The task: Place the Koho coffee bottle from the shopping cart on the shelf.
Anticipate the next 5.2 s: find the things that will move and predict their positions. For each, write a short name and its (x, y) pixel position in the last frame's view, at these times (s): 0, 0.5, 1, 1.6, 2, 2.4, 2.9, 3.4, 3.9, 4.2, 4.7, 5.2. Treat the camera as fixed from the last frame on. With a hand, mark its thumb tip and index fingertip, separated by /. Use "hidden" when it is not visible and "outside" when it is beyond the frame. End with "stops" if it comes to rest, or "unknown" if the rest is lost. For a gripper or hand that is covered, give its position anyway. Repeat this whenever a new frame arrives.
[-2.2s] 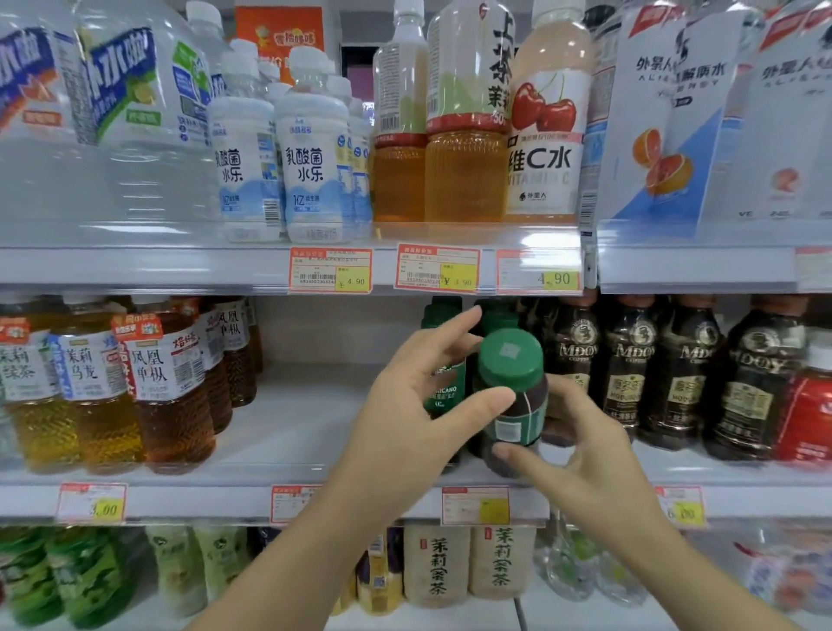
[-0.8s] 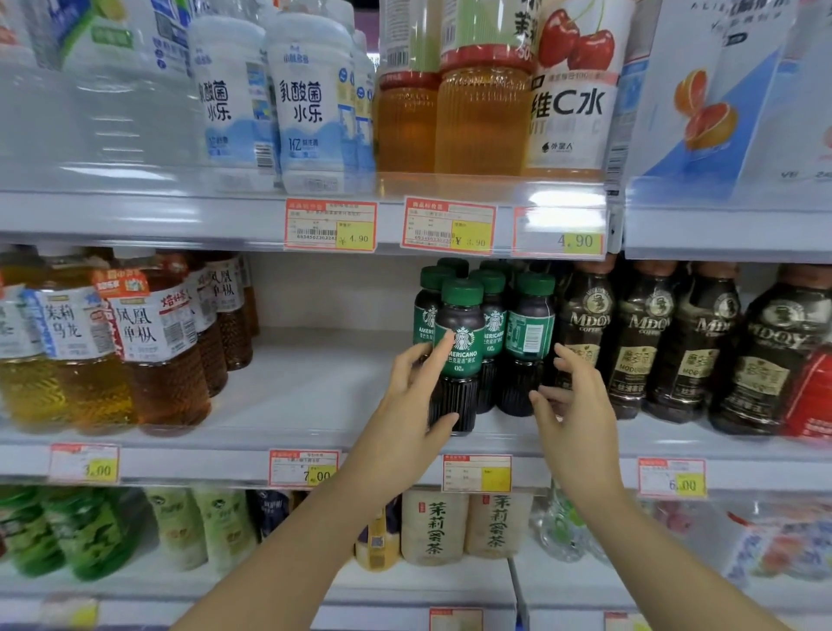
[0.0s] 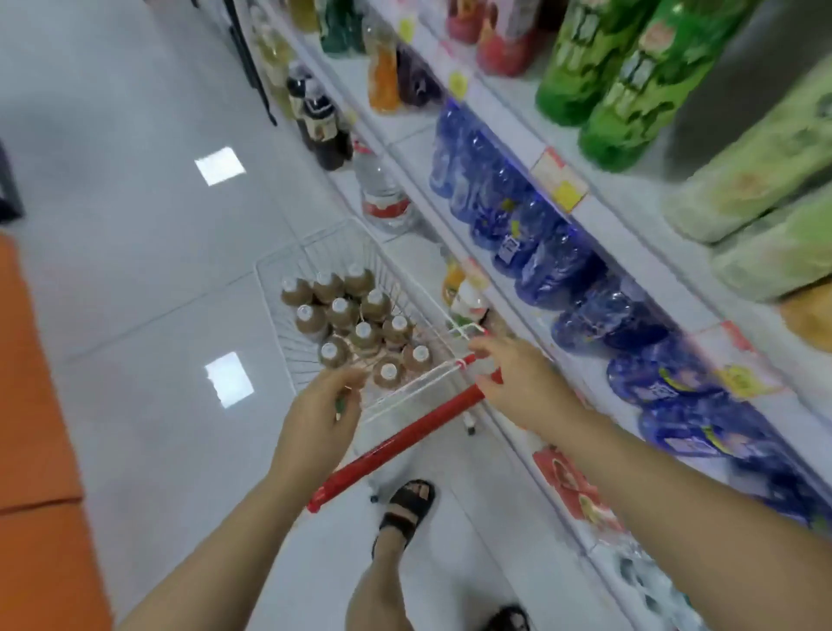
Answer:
Starbucks coffee bottle with green cap: (339, 406) (355, 398) (360, 355) (461, 310) (471, 309) (741, 279) hidden hidden hidden hidden hidden hidden
Koho coffee bottle with white cap: (389, 373) (389, 373) (389, 373) (388, 370) (385, 363) (518, 291) hidden hidden hidden hidden hidden hidden
left hand: (354, 390)/(373, 373) (351, 398)/(359, 392) (365, 357)/(360, 341) (390, 381)/(393, 355) (390, 367)/(395, 348) (532, 282)/(532, 202) unknown
right hand: (479, 370)/(468, 348) (434, 376)/(433, 360) (414, 376)/(412, 340) (443, 336)/(459, 308) (449, 336)/(468, 309) (644, 349)/(736, 270) unknown

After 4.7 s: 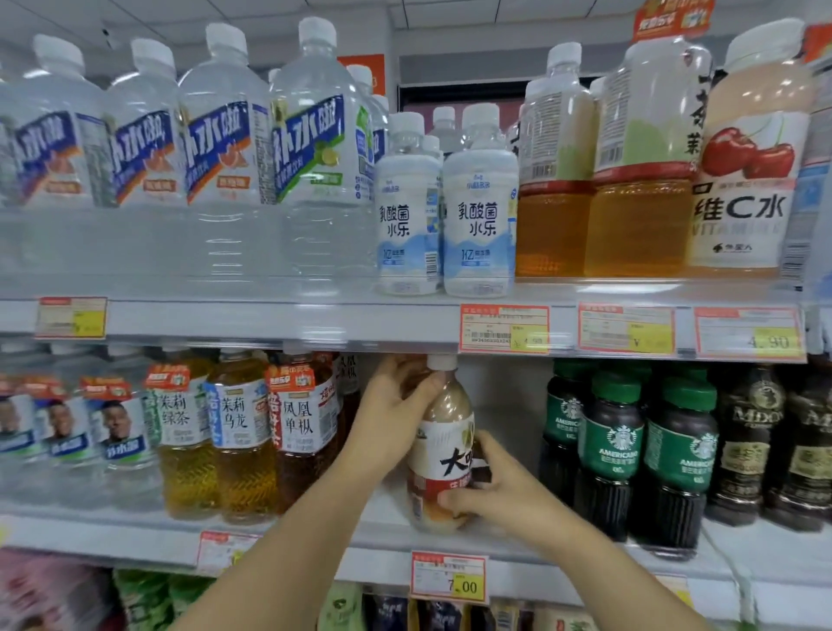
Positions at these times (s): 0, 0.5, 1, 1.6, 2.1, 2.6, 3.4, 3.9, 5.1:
Koho coffee bottle with white cap: (441, 445) (431, 411) (420, 372) (414, 368) (414, 368) (414, 368) (414, 368) (414, 368) hidden
Koho coffee bottle with white cap: outside outside outside outside outside outside outside outside (401, 432)
Koho coffee bottle with white cap: outside outside outside outside outside outside outside outside (459, 434)
left hand: (443, 374)/(439, 352) (318, 454)/(332, 436) (299, 466)/(302, 429) (215, 553)/(228, 520) outside outside outside outside (414, 356)/(402, 343)
right hand: (435, 506)/(446, 437) (419, 451)/(434, 421) (407, 404)/(429, 378) (310, 501)/(303, 475) outside outside outside (534, 617)/(549, 597) (430, 452)/(478, 378)

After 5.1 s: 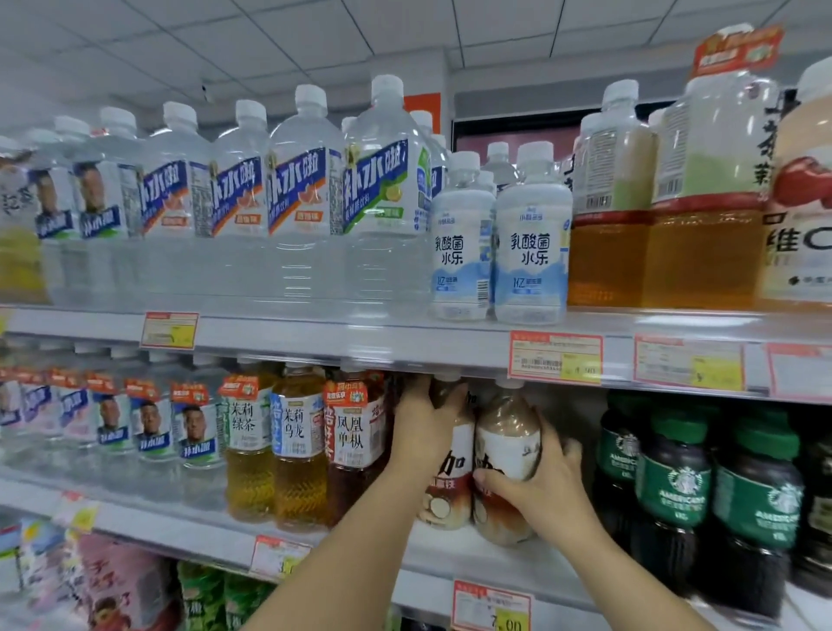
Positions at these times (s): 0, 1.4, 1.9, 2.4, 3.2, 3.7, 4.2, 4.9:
Koho coffee bottle with white cap: (447, 455) (455, 419) hidden hidden hidden hidden hidden hidden
Koho coffee bottle with white cap: (506, 462) (510, 451) (444, 437) (454, 418) stops
left hand: (462, 380)/(450, 367) (476, 458)/(455, 420) (357, 503)/(372, 480) (268, 572)/(284, 554) outside outside outside outside
right hand: (475, 478)/(526, 406) (489, 473)/(515, 445) (428, 460)/(451, 428) (336, 509)/(354, 458) outside outside outside outside/(467, 596)

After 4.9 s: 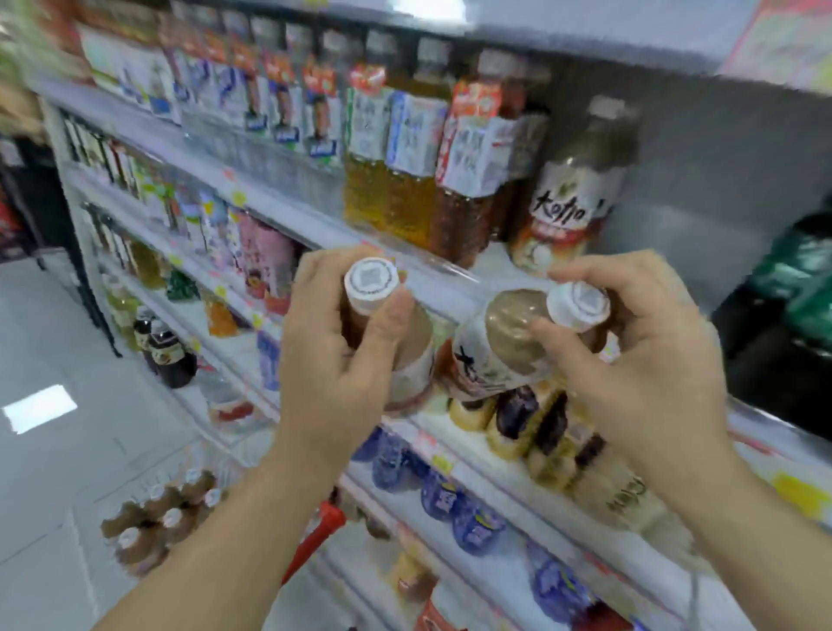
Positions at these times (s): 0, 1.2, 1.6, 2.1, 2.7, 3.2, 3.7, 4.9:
Koho coffee bottle with white cap: (390, 336) (546, 190) (550, 206) (549, 199) (560, 203) (545, 206) (548, 182) (548, 182)
Koho coffee bottle with white cap: (517, 338) (628, 230) (636, 231) (636, 216) (636, 196) (636, 196) (636, 196) hidden
left hand: (404, 283)/(398, 275) (587, 124)/(579, 113) (587, 193)/(562, 109) (545, 258)/(529, 149) (549, 266)/(523, 152) (507, 265)/(523, 191) (408, 280)/(432, 254) (149, 534)/(144, 535)
right hand: (530, 316)/(549, 273) (663, 135)/(669, 138) (613, 254)/(656, 238) (602, 232)/(649, 221) (548, 231)/(592, 199) (507, 248)/(566, 200) (449, 240)/(466, 203) (253, 516)/(254, 481)

